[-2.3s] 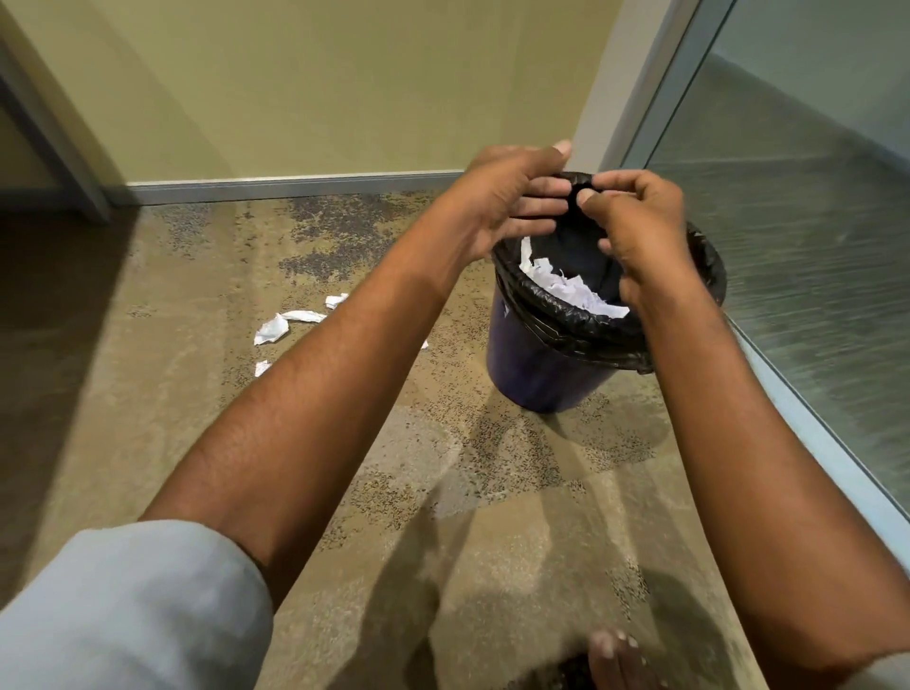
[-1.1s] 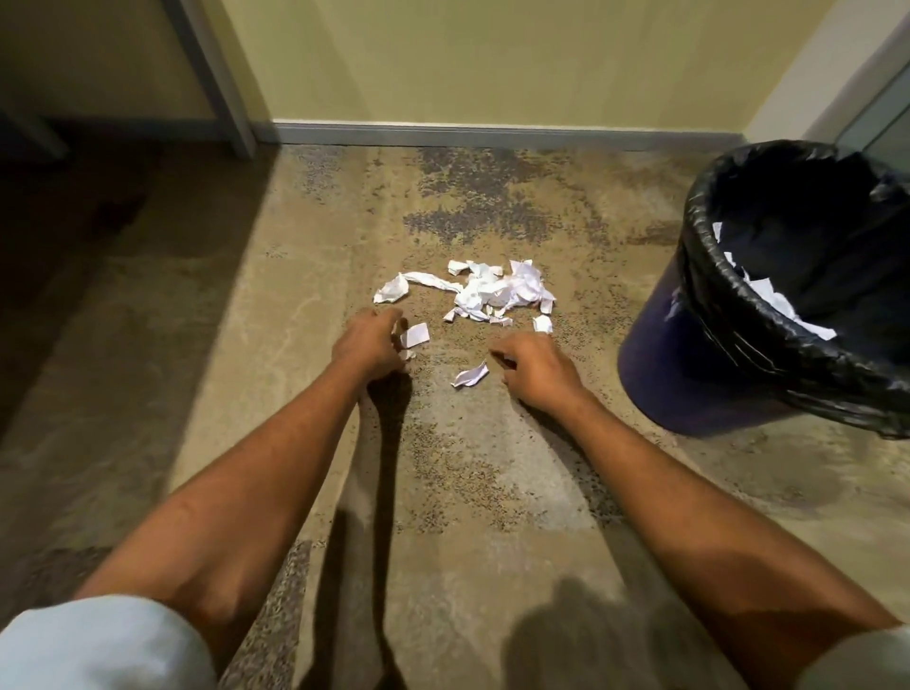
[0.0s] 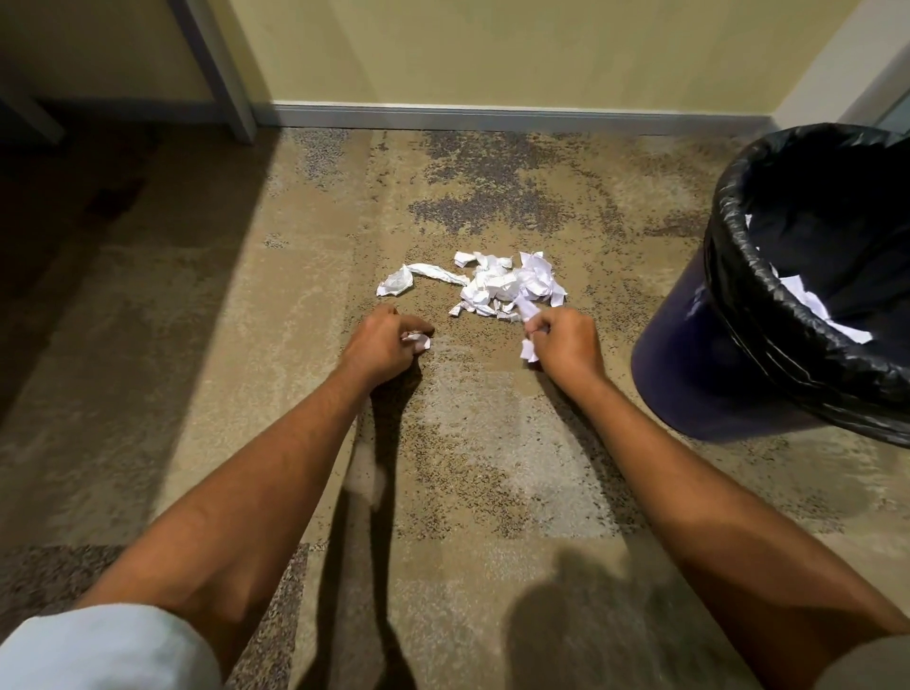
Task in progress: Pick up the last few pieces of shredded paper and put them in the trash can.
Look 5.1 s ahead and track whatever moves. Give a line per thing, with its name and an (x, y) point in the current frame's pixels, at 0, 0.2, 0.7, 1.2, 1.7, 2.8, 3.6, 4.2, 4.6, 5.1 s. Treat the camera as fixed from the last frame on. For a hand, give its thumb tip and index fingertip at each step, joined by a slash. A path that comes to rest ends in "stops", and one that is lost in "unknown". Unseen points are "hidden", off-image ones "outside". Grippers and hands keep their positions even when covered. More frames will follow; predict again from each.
large bunch of white paper scraps: (509, 285) (509, 285) (509, 285) (509, 285) (500, 282) (506, 251) outside (814, 285) stops
left hand: (425, 345)/(431, 320) (426, 357)/(421, 340) (406, 330)/(410, 310) (404, 303)/(404, 275) (466, 309)/(468, 258) (483, 280)/(481, 259) (844, 129)/(855, 102) outside (855, 104)/(873, 83) (545, 280)/(543, 277)
right hand: (542, 333)/(528, 332) (552, 333)/(546, 325) (532, 345)/(547, 304) (554, 317)/(549, 305) (510, 329)/(527, 268) (497, 275)/(507, 245) (899, 123)/outside outside outside (566, 267)/(572, 239)

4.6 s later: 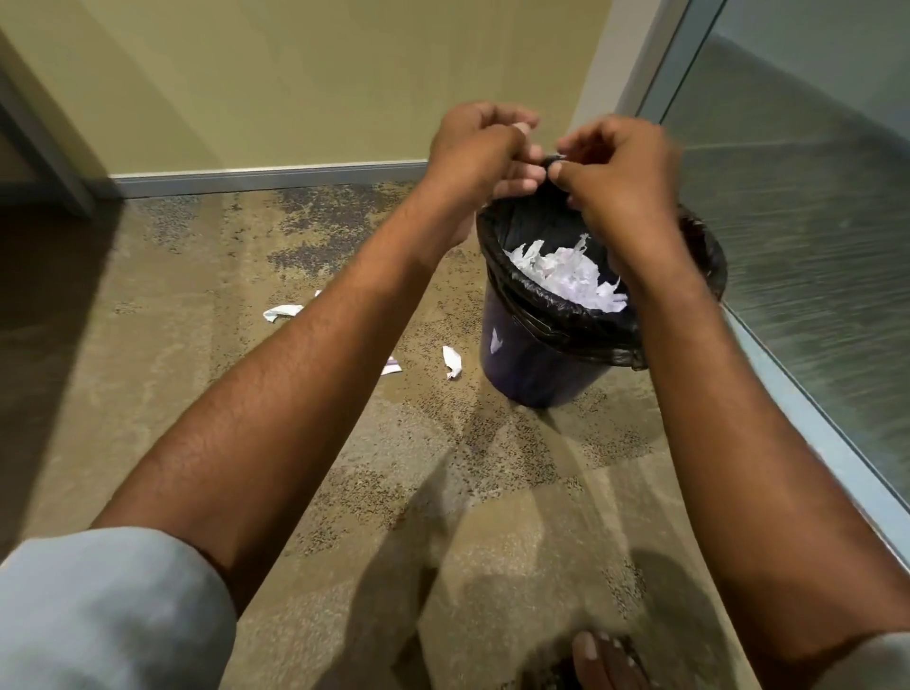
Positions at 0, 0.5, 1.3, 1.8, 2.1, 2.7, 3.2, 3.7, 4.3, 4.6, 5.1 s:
small bunch of white paper scraps: (291, 309) (291, 309) (291, 309) (304, 283) (300, 274) (316, 264) (311, 268) (309, 271) (326, 284) (323, 283) (315, 294)
left hand: (514, 148)/(524, 135) (379, 299)/(377, 296) (347, 338)/(337, 343) (310, 323)/(296, 322) (300, 312)/(293, 309) (343, 311)/(345, 284) (332, 305)/(335, 298) (344, 311)/(345, 282) (365, 320)/(361, 320) (356, 325)/(353, 328) (350, 334)/(341, 341)
right hand: (553, 170)/(559, 153) (385, 283)/(384, 261) (415, 346)/(395, 337) (365, 330)/(358, 312) (367, 321)/(365, 318) (386, 308)/(382, 301) (362, 293)/(382, 278) (373, 292)/(383, 287) (394, 303)/(389, 304) (403, 313)/(398, 310) (392, 323)/(395, 324)

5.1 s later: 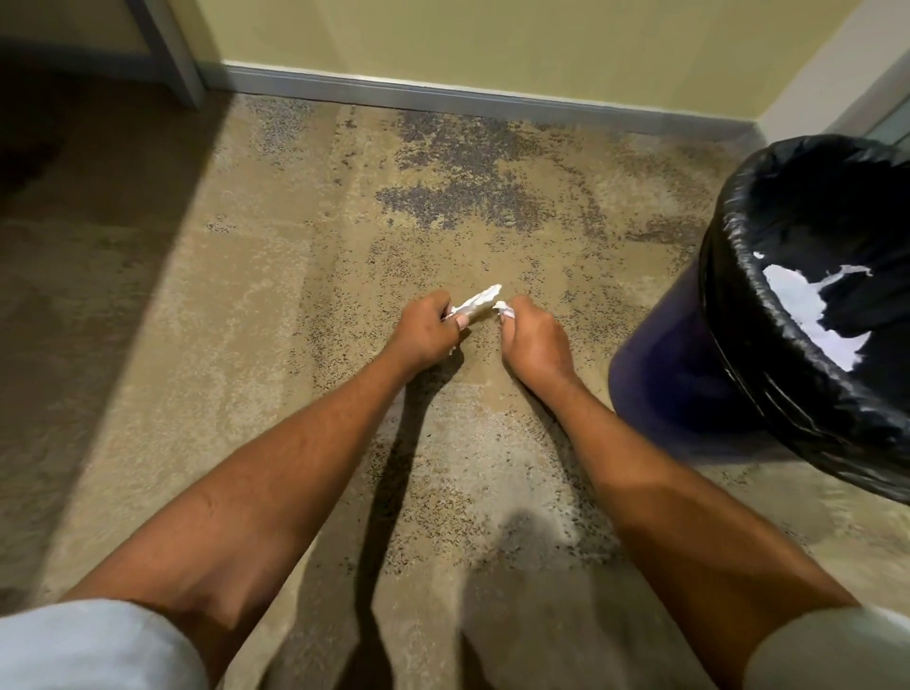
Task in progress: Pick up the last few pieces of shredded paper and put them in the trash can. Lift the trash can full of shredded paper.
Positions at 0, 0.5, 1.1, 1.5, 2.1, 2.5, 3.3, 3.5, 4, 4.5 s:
purple trash can with black liner: (775, 313) (775, 313) (775, 313) (775, 313) (775, 313) (725, 373) (778, 229) (763, 177) (727, 138) (729, 138)
small bunch of white paper scraps: (486, 303) (483, 290) outside outside hidden hidden hidden hidden hidden hidden
left hand: (461, 314)/(450, 321) (468, 311)/(479, 316) (872, 32)/outside outside outside outside/(773, 375) outside outside/(876, 64) (812, 55)/(768, 67) (835, 20)/(783, 33)
right hand: (512, 312)/(514, 311) (478, 276)/(472, 280) outside outside outside outside outside outside (888, 90)/(872, 104) outside/(894, 92)

